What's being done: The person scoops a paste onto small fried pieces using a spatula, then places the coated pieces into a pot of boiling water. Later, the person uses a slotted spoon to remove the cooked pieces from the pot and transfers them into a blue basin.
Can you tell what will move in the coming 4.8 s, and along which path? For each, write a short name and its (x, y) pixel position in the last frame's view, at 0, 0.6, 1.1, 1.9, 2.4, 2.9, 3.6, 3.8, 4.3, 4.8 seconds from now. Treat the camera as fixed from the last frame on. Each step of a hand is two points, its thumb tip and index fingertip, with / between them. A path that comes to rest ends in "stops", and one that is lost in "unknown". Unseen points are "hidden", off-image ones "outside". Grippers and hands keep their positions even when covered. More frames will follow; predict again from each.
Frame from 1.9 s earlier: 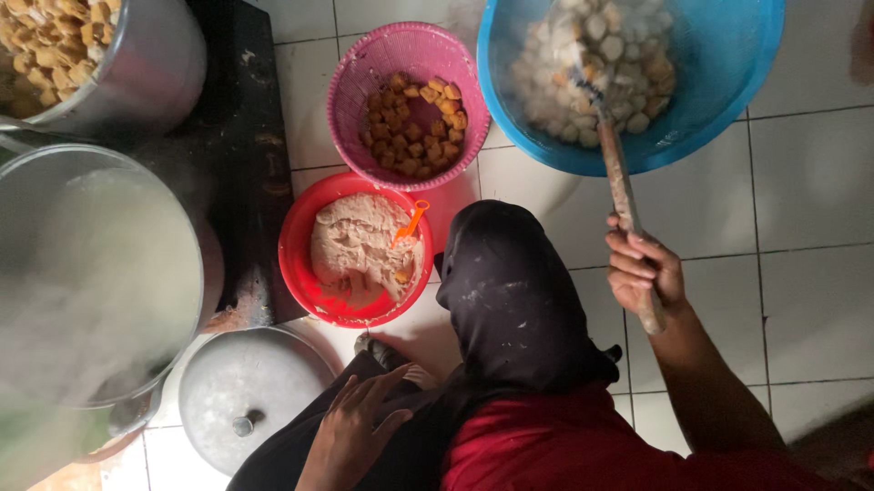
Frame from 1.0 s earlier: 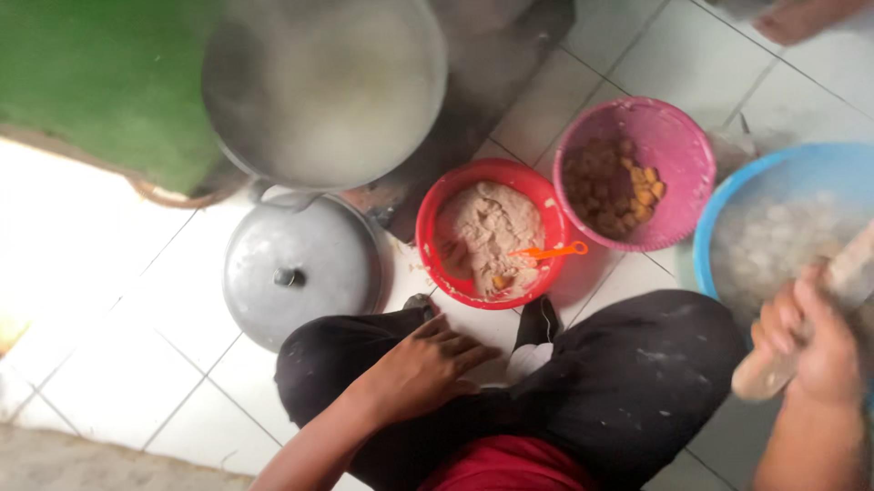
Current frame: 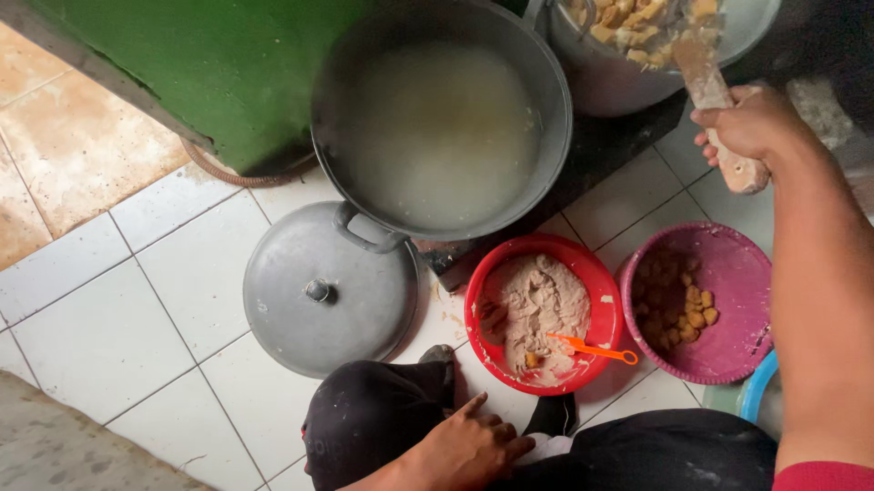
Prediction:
wire slotted spoon with wooden handle: (692, 57) (749, 44) (722, 73) (831, 224) (805, 189) (771, 144) (804, 278) (814, 268) (786, 295) (722, 275)
left hand: (509, 466)/(530, 444) (502, 464)/(529, 435) (502, 476)/(524, 437) (482, 470)/(498, 427) (466, 458)/(489, 423) (478, 468)/(498, 428) (312, 326)/(309, 308) (314, 326)/(314, 307) (305, 363)/(288, 334) (201, 335)/(181, 315)
right hand: (697, 115)/(703, 116) (759, 145)/(796, 121) (730, 156)/(743, 147) (779, 281)/(795, 284) (750, 243)/(755, 245) (729, 227)/(738, 228) (788, 319)/(772, 307) (783, 323)/(779, 321) (733, 371)/(737, 366) (673, 343)/(704, 334)

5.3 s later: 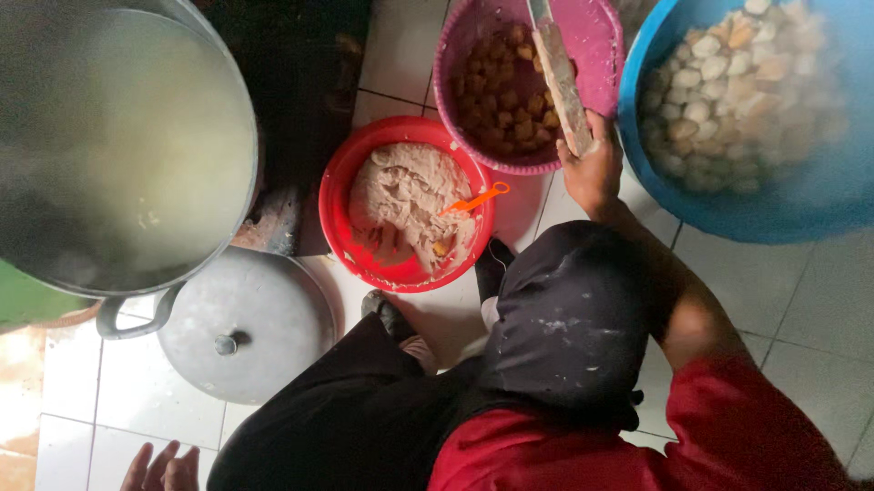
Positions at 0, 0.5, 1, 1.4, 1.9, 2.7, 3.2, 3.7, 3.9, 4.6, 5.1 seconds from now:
wire slotted spoon with wooden handle: (548, 38) (847, 116) (853, 121) (835, 122) (797, 205) stops
orange plastic spatula: (472, 202) (472, 202) (472, 202) (472, 202) (472, 202) (472, 202) (470, 200) (472, 199) (463, 203) (415, 251) (432, 219)
small fried tofu piece: hidden hidden hidden hidden hidden (527, 148) (490, 298) (438, 266) (390, 266) (403, 268) (439, 260)
left hand: (165, 453)/(140, 444) (160, 412)/(152, 401) (147, 415)/(134, 406) (148, 426)/(131, 413) (143, 475)/(114, 467) (436, 321)/(420, 287) (490, 293)/(492, 287) (437, 269)/(436, 264) (386, 269)/(377, 272) (399, 265)/(403, 264) (437, 262)/(435, 254)
right hand: (562, 141)/(583, 113) (794, 219)/(806, 209) (761, 210)/(825, 197) (743, 215)/(815, 203) (584, 154)/(582, 146) (533, 155)/(535, 134) (496, 203)/(495, 193) (500, 198)/(494, 190) (487, 199)/(486, 191) (440, 258)/(425, 248) (447, 264)/(449, 233)

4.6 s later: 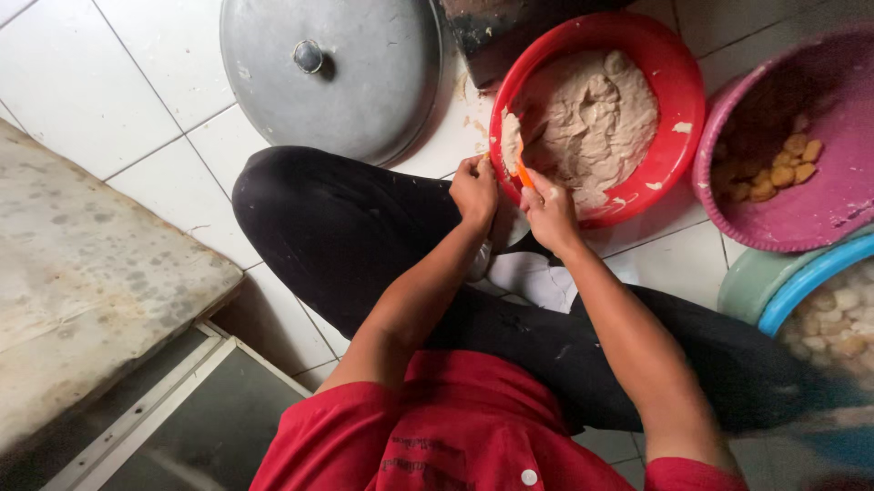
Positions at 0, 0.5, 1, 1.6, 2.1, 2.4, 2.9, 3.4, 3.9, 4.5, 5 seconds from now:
orange plastic spatula: (519, 164) (634, 174) (669, 171) (642, 162) (647, 183) (653, 177) (646, 178) (831, 203) (776, 153) (799, 144) (723, 167)
small fried tofu piece: (481, 162) (569, 202) (578, 156) (616, 131) (596, 143) (580, 111) (547, 3) outside outside outside hidden
small fried tofu piece: hidden hidden hidden hidden hidden hidden hidden hidden hidden (724, 152) (640, 192)
left hand: (484, 158)/(485, 159) (560, 201)/(562, 192) (582, 153)/(582, 157) (600, 168)/(609, 117) (607, 168)/(601, 122) (593, 139)/(593, 94) (541, 31)/outside outside (505, 242)/(513, 228) (590, 237)/(606, 220) (620, 198)/(625, 174)
right hand: (524, 190)/(520, 169) (584, 216)/(611, 195) (624, 199)/(640, 191) (642, 191)/(638, 177) (641, 203)/(660, 187) (647, 196)/(654, 179) (653, 194)/(627, 213) (792, 222)/(776, 222) (719, 151)/(749, 153) (725, 169)/(764, 160) (661, 193)/(670, 185)

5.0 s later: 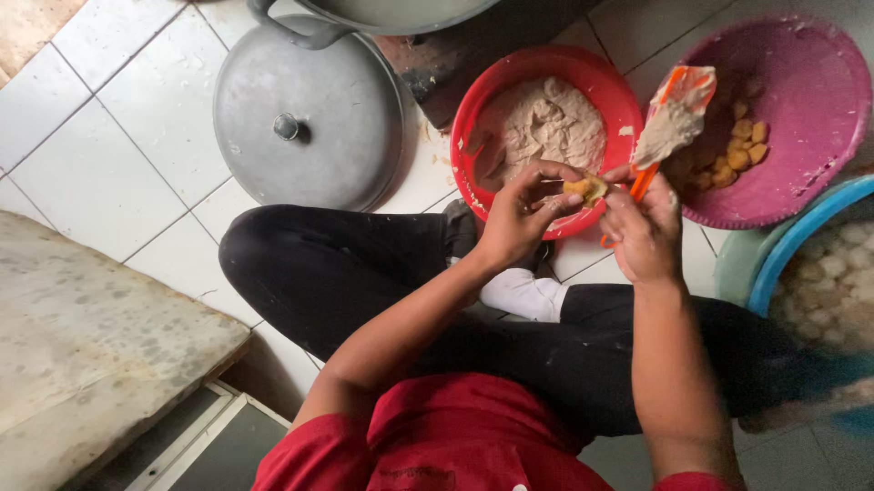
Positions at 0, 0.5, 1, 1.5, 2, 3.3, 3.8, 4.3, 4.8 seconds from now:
orange plastic spatula: (655, 154) (634, 175) (621, 160) (607, 165) (615, 182) (699, 155) (761, 115) (647, 166) (533, 177)
small fried tofu piece: (584, 188) (577, 185) (558, 155) (586, 160) (546, 138) outside hidden hidden hidden
small fried tofu piece: hidden hidden hidden hidden hidden hidden (673, 143) (561, 194) (435, 199)
left hand: (575, 199)/(576, 178) (562, 185)/(566, 180) (548, 159)/(551, 162) (575, 194)/(581, 139) (557, 161)/(548, 126) (506, 284)/(512, 262) (557, 246)/(570, 231) (568, 196)/(565, 183) (433, 183)/(426, 192)
right hand: (611, 189)/(618, 180) (580, 198)/(592, 193) (598, 176)/(582, 184) (616, 187)/(605, 171) (621, 202)/(619, 189) (672, 180)/(691, 183) (691, 152)/(728, 162) (582, 209)/(599, 192) (545, 204)/(544, 187)

